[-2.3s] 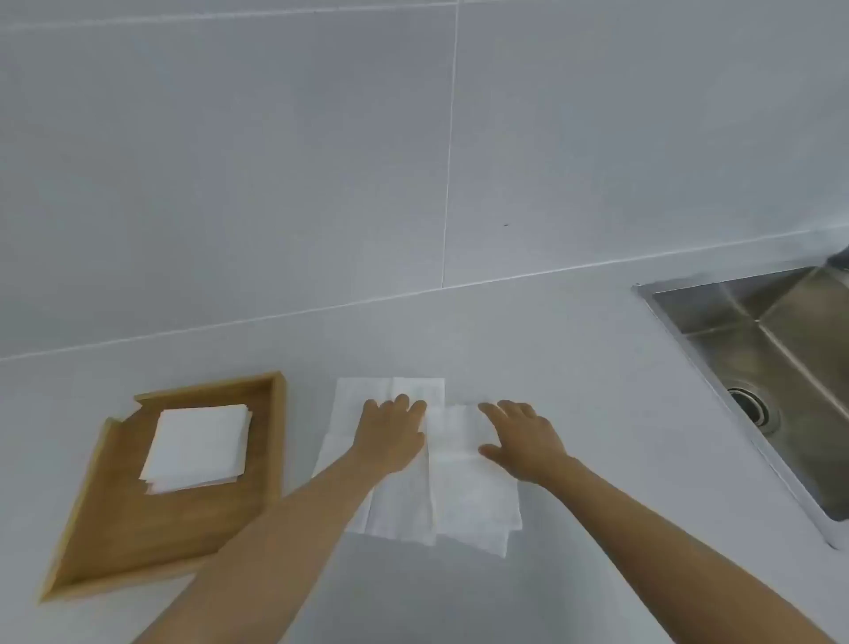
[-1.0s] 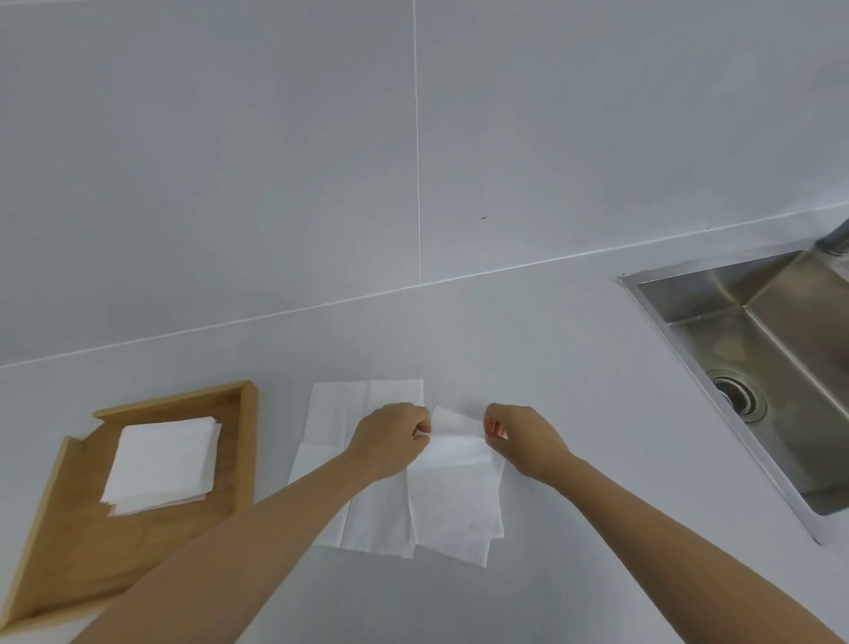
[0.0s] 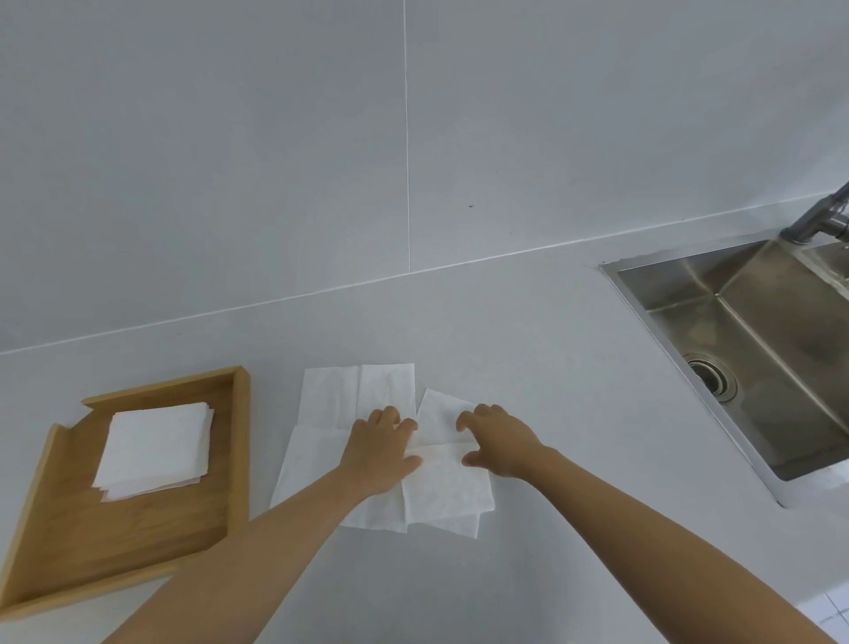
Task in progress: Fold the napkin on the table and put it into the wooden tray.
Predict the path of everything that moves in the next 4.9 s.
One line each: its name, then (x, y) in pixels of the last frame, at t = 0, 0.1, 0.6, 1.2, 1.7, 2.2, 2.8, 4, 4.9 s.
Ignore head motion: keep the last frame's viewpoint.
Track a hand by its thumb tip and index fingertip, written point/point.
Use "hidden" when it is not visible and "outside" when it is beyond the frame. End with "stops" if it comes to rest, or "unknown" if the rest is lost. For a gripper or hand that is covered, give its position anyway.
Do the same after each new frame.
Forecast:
white paper napkin: (447, 483) (447, 484) (448, 485) (387, 456) (140, 449) (141, 447) (154, 447) stops
white paper napkin: (444, 422) (444, 422) (444, 422) (444, 422) (444, 422) (444, 422) (444, 422) (449, 464) (465, 450)
left hand: (420, 449)/(411, 420) (420, 451)/(410, 423) (420, 456)/(417, 438) (350, 438)/(344, 449) (117, 428)/(117, 426) (119, 415)/(125, 399) (155, 394)/(145, 367) (430, 404)/(437, 383) (439, 397)/(451, 404)
right hand: (461, 452)/(456, 420) (457, 455)/(452, 422) (461, 458)/(460, 442) (404, 420)/(410, 421) (192, 407)/(178, 409) (190, 413)/(183, 407) (226, 392)/(231, 364) (474, 427)/(479, 406) (502, 428)/(500, 427)

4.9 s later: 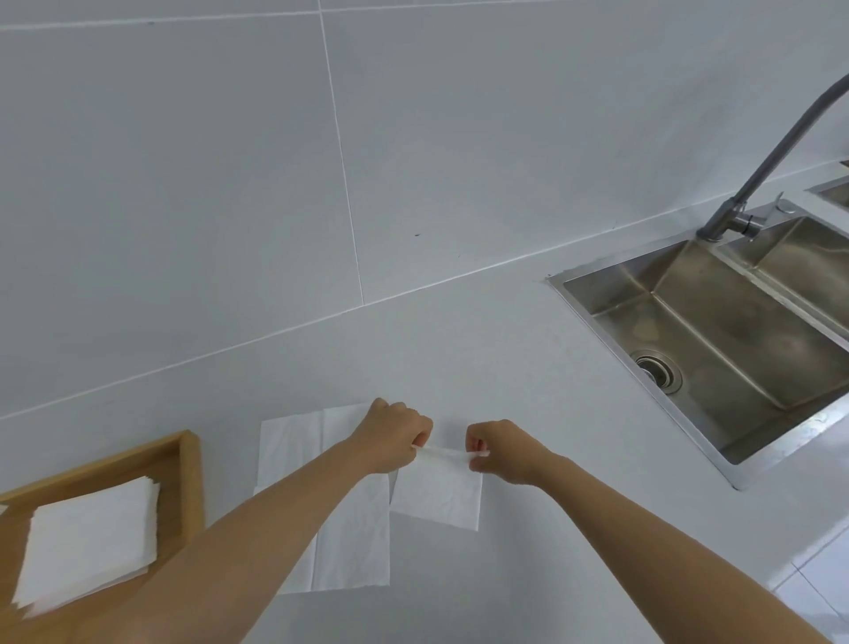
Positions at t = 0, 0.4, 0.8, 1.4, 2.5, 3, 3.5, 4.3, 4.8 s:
white paper napkin: (439, 487) (436, 490) (435, 494) (407, 450) (91, 540) (99, 542) (84, 544) stops
white paper napkin: (316, 438) (316, 438) (316, 438) (316, 438) (316, 438) (316, 438) (316, 438) (320, 453) (320, 414)
left hand: (406, 433)/(419, 440) (427, 453)/(415, 437) (415, 464)/(411, 439) (372, 429)/(367, 432) (14, 533)/(3, 521) (27, 535)/(16, 515) (152, 447)/(153, 435) (283, 450)/(248, 439) (269, 417)/(249, 412)
right hand: (474, 457)/(471, 455) (459, 461)/(465, 439) (460, 475)/(464, 460) (443, 427)/(448, 422) (133, 484)/(127, 484) (135, 492)/(132, 477) (235, 437)/(243, 405) (279, 443)/(283, 414) (310, 378)/(320, 372)

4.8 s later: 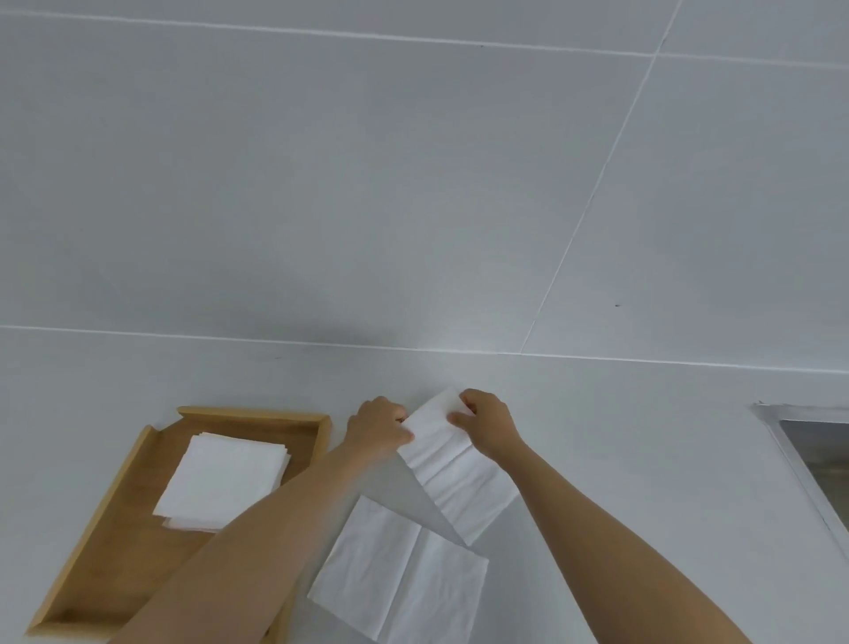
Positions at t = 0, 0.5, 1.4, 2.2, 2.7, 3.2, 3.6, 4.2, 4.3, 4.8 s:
white paper napkin: (458, 465) (480, 467) (486, 479) (337, 433) (195, 489) (210, 485) (214, 494) stops
white paper napkin: (401, 579) (401, 579) (401, 579) (401, 579) (401, 579) (401, 579) (401, 579) (417, 571) stops
left hand: (402, 437)/(391, 428) (439, 429)/(441, 432) (457, 447)/(454, 428) (316, 390)/(316, 395) (188, 432)/(192, 436) (199, 437)/(204, 430) (244, 440)/(244, 427) (356, 555)/(330, 523) (356, 560)/(331, 524) (350, 519)/(347, 499)
right hand: (453, 415)/(470, 418) (508, 438)/(502, 436) (502, 461)/(502, 442) (388, 414)/(388, 409) (266, 455)/(264, 443) (286, 456)/(278, 442) (336, 460)/(340, 438) (378, 527)/(360, 480) (377, 519)/(357, 486) (405, 496)/(401, 494)

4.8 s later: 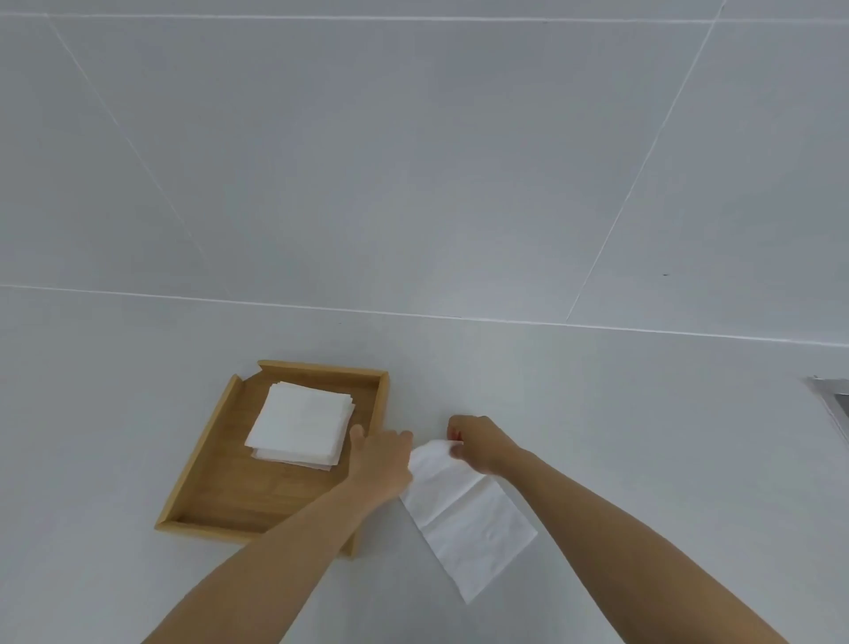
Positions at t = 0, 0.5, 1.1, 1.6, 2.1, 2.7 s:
white paper napkin: (464, 515) (474, 473) (476, 497) (473, 505) (455, 477) (319, 411)
left hand: (407, 461)/(404, 445) (435, 413)/(437, 421) (434, 513)/(445, 504) (456, 486)/(451, 449) (440, 448)/(437, 451) (294, 379)/(277, 379)
right hand: (457, 444)/(452, 443) (511, 429)/(503, 424) (536, 519)/(523, 503) (494, 486)/(502, 454) (492, 467)/(496, 466) (347, 393)/(343, 390)

